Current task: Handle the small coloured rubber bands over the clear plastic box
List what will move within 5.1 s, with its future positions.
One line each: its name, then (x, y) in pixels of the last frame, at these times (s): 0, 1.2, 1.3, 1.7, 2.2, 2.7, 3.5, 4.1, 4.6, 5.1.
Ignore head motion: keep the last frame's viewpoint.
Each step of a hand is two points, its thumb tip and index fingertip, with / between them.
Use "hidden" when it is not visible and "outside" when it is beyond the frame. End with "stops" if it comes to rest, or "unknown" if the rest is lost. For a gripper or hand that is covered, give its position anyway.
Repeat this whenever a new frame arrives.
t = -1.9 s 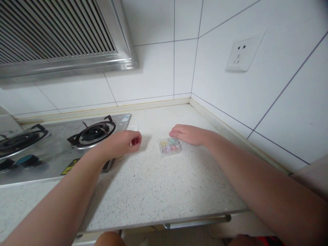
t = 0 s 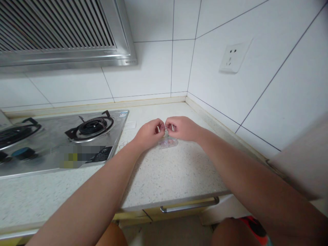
small pale green rubber band: (166, 130) (167, 126) (167, 126) (168, 127) (167, 125) stops
right hand: (170, 130)/(168, 130) (170, 126)/(170, 125) (170, 126)/(170, 125) (169, 124)/(170, 124) stops

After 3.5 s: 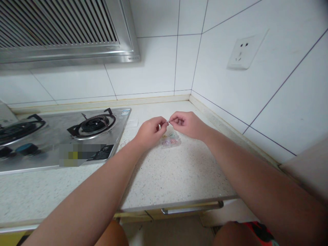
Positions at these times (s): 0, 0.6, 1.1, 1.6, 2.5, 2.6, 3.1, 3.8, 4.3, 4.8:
left hand: (167, 126)/(167, 128) (167, 124)/(167, 126) (168, 125)/(167, 126) (168, 124)/(166, 126) (168, 125)/(166, 126) (168, 125)/(166, 126) (167, 119)/(167, 125) (159, 127)/(159, 129) (160, 133)/(160, 136) (160, 136)/(160, 138)
right hand: (171, 125)/(170, 125) (171, 122)/(172, 122) (171, 123)/(172, 122) (171, 123)/(172, 123) (171, 124)/(174, 123) (171, 124)/(174, 123) (171, 126)/(171, 124) (174, 123)/(172, 118) (174, 125)/(172, 124) (174, 127)/(173, 127)

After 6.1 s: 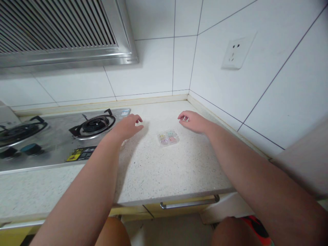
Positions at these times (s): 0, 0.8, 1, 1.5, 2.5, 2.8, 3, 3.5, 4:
left hand: (142, 127)/(141, 123) (129, 140)/(133, 137) (126, 142)/(133, 137) (127, 143)/(130, 137) (129, 139)/(133, 139) (130, 136)/(135, 136) (131, 136)/(134, 137) (134, 137)/(132, 139) (133, 138)/(134, 138)
right hand: (180, 121)/(179, 120) (180, 123)/(178, 122) (180, 124)/(178, 123) (179, 124)/(178, 125) stops

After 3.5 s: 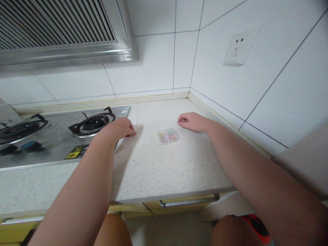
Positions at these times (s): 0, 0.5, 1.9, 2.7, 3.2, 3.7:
left hand: (134, 135)/(132, 137) (133, 136)/(134, 136) (132, 135)/(134, 135) (129, 136)/(130, 136) (130, 136)/(132, 136) (147, 130)/(149, 127)

